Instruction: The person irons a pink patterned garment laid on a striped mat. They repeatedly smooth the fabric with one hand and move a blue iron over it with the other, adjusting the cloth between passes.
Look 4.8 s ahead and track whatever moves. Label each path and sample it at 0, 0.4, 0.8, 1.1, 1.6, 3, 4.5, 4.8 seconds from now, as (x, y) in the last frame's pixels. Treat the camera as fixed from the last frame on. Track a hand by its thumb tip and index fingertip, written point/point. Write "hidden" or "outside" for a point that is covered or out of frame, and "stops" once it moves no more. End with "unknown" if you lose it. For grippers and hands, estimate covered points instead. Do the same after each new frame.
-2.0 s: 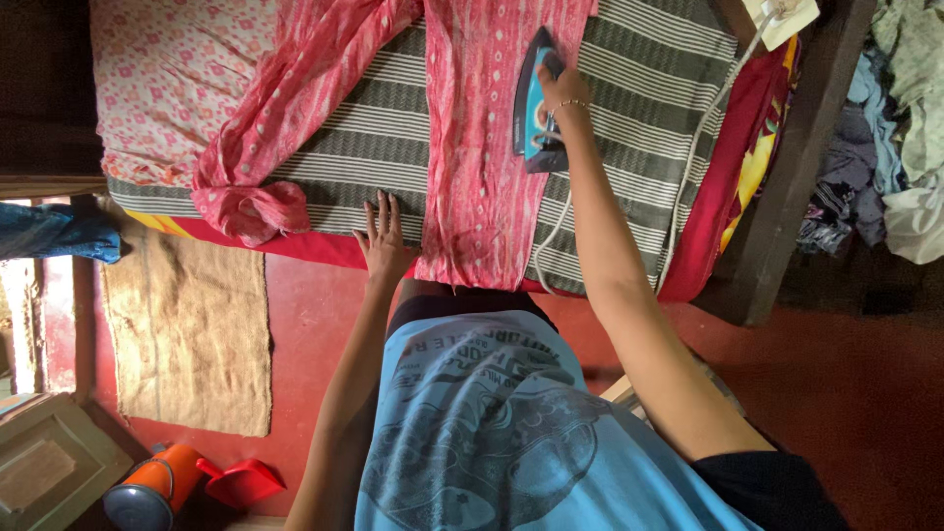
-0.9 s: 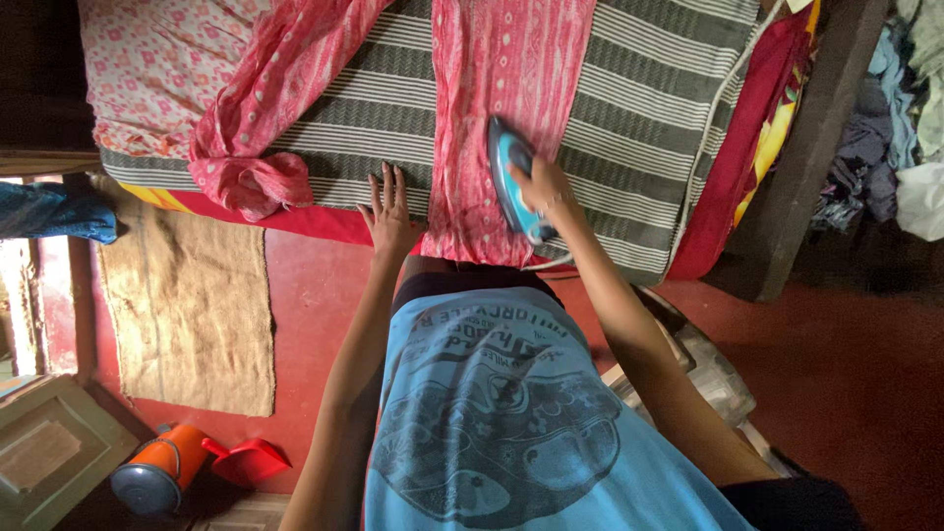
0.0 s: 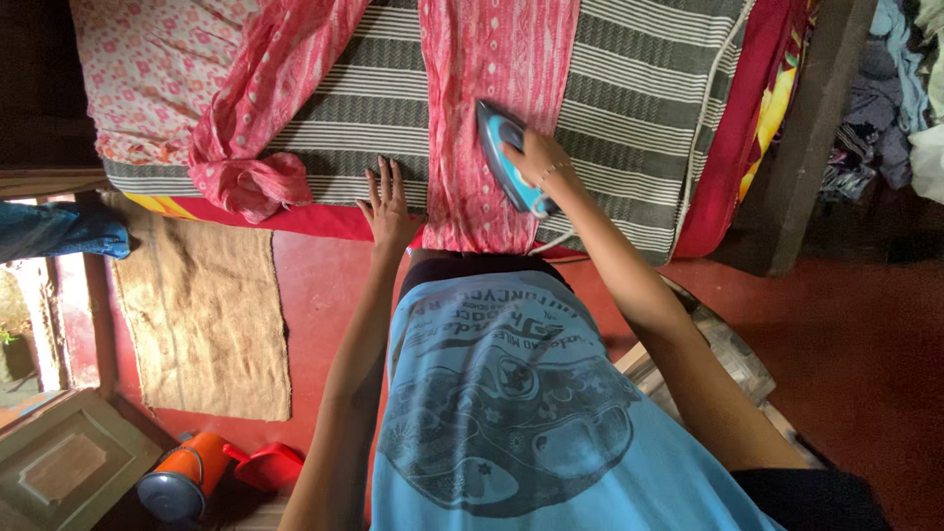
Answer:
blue clothes iron: (510, 156) (529, 182) (673, 86) (671, 83) (673, 74) stops
pink patterned garment: (475, 86) (475, 86) (475, 86) (475, 86) (475, 86) (499, 21) (497, 93) (497, 106)
left hand: (427, 219)/(392, 161) (427, 220)/(393, 161) (429, 220)/(392, 161) (428, 219)/(390, 159) (439, 172)/(412, 149) (465, 38)/outside (431, 184)/(428, 172) (433, 200)/(431, 195)
right hand: (502, 145)/(524, 151) (522, 170)/(541, 176) (665, 120)/(678, 106) (640, 122)/(659, 103) (606, 130)/(611, 132) (568, 21)/(575, 20) (528, 193)/(536, 188) (537, 206)/(542, 207)

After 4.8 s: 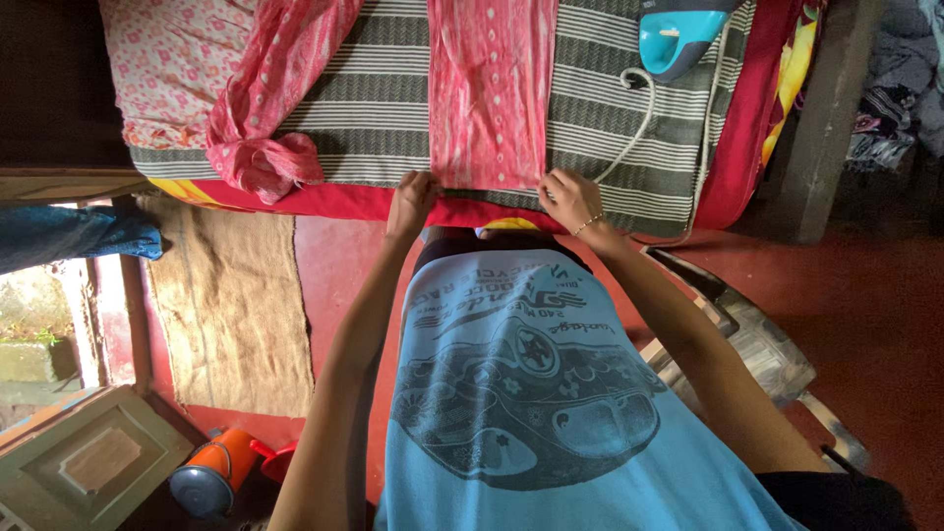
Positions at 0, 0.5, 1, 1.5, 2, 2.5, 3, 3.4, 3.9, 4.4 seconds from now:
left hand: (435, 185)/(433, 180) (492, 192)/(494, 176) (501, 195)/(502, 174) (500, 178)/(500, 175) (499, 186)/(505, 172) (475, 143)/(461, 134) (449, 147)/(443, 141) (449, 147)/(443, 146) (484, 122)/(462, 119) (484, 131)/(466, 128)
right hand: (539, 185)/(545, 186) (537, 186)/(543, 182) (535, 180)/(542, 174) (532, 181)/(550, 158) (547, 176)/(553, 162) (551, 137)/(555, 140) (545, 138)/(549, 142) stops

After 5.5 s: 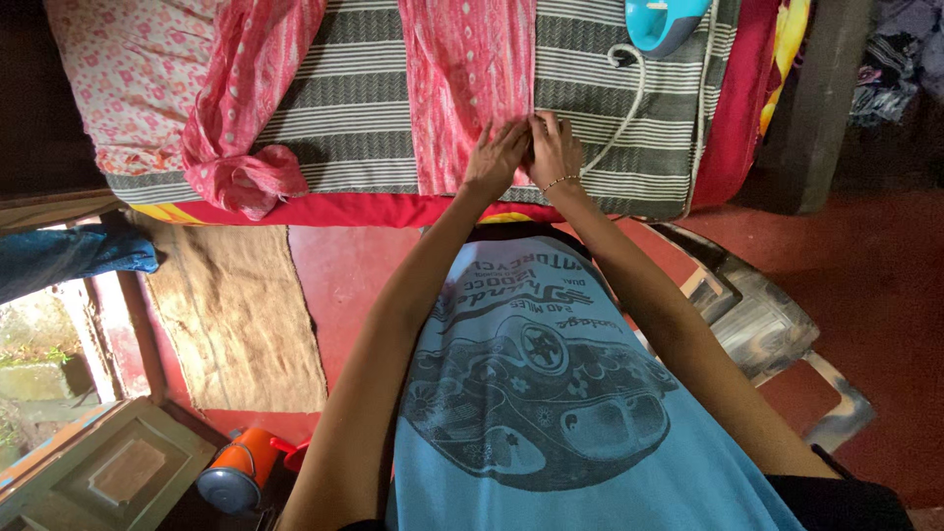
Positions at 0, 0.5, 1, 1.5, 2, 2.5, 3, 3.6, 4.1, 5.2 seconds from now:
blue clothes iron: (662, 21) (665, 15) (587, 126) (558, 163) (552, 154) (570, 155) (620, 140) (586, 161) (582, 151) (556, 148)
left hand: (508, 155)/(527, 129) (507, 160)/(529, 131) (497, 179)/(502, 145) (493, 175)/(500, 149) (493, 173)/(501, 155) (490, 176)/(498, 162) (534, 181)/(534, 148) (470, 150)/(446, 145) (461, 140)/(454, 141) (455, 137)/(447, 141)
right hand: (522, 153)/(535, 118) (646, 32)/(661, 23) (590, 111)/(603, 124) (551, 154)/(573, 162) (544, 144)/(565, 151) (559, 155)/(584, 152) (614, 135)/(636, 140) (578, 159)/(603, 157) (581, 152)/(602, 145) (561, 159)/(577, 142)

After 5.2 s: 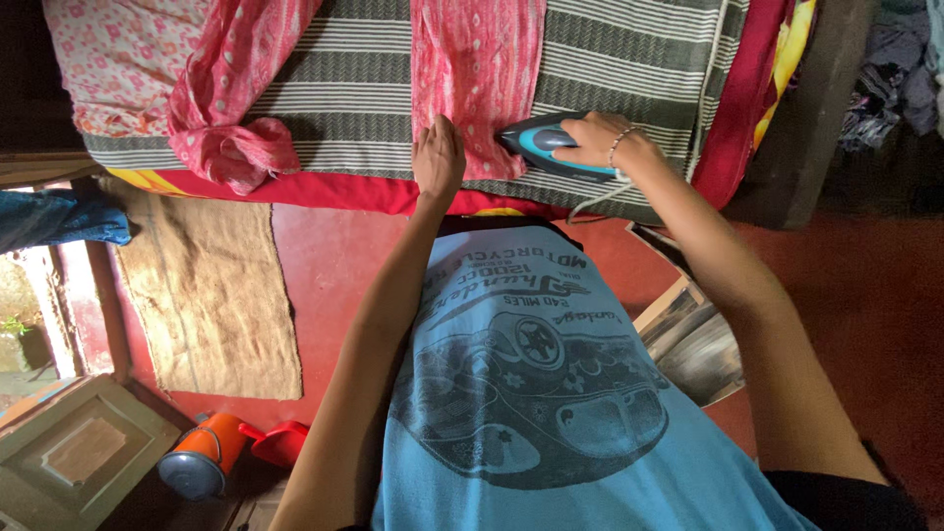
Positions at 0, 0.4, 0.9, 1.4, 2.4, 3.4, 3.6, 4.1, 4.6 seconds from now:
blue clothes iron: (558, 146) (612, 147) (557, 100) (549, 74) (542, 20) (555, 113) (538, 116) (548, 120) (554, 116)
pink patterned garment: (475, 74) (480, 66) (485, 47) (489, 39) (489, 39) (489, 39) (489, 39) (494, 58) (493, 63)
left hand: (456, 128)/(448, 132) (476, 145)/(477, 133) (502, 180)/(511, 154) (466, 146)/(453, 115) (438, 159)/(391, 127) (434, 164)/(388, 131) (439, 160)/(399, 127) (463, 177)/(461, 163) (458, 180)/(456, 179)
right hand: (561, 158)/(577, 142) (602, 135)/(621, 140) (557, 76)/(563, 99) (554, 46)/(560, 69) outside (547, 111)/(562, 109) (534, 122)/(555, 116) (557, 135)/(562, 115) (565, 141)/(561, 115)

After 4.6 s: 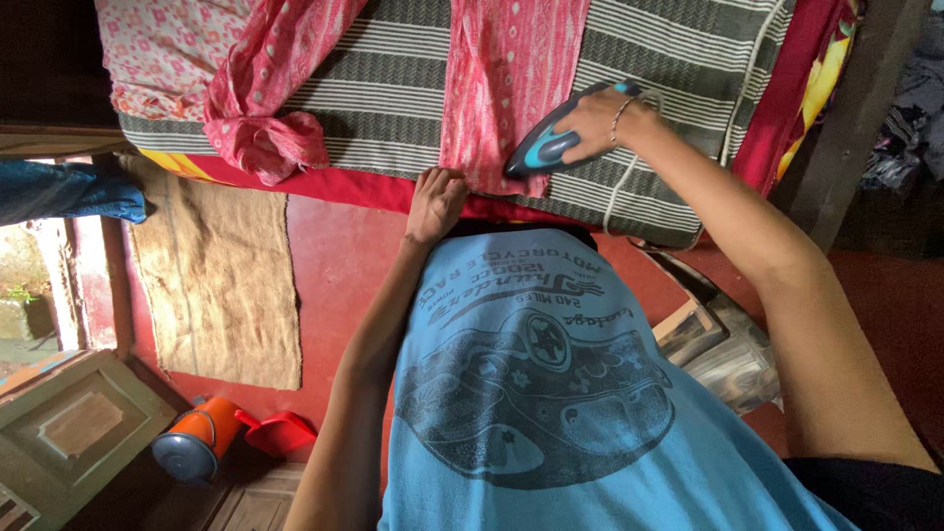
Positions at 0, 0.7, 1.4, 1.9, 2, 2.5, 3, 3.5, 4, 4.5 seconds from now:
blue clothes iron: (561, 136) (559, 134) (616, 98) (531, 103) (532, 89) (511, 102) (563, 102) (647, 156) (616, 165) (619, 159)
pink patterned garment: (506, 81) (511, 81) (510, 76) (485, 45) (483, 38) (479, 24) (497, 33) (503, 72) (510, 67) (509, 61)
left hand: (463, 190)/(461, 189) (447, 191)/(447, 176) (459, 178)/(459, 171) (450, 173)/(451, 155) (450, 167)/(450, 148) (439, 91)/(429, 81) (501, 100)/(500, 90) (541, 112)/(533, 96) (560, 108)/(568, 85) (513, 182)/(516, 157)
right hand: (570, 160)/(567, 135) (569, 164)/(557, 134) (604, 98)/(612, 85) (537, 78)/(540, 105) (537, 67)/(541, 94) (517, 84)/(519, 95) (584, 98)/(579, 108) (670, 155)/(663, 161) (637, 163)/(627, 171) (640, 153)/(630, 162)

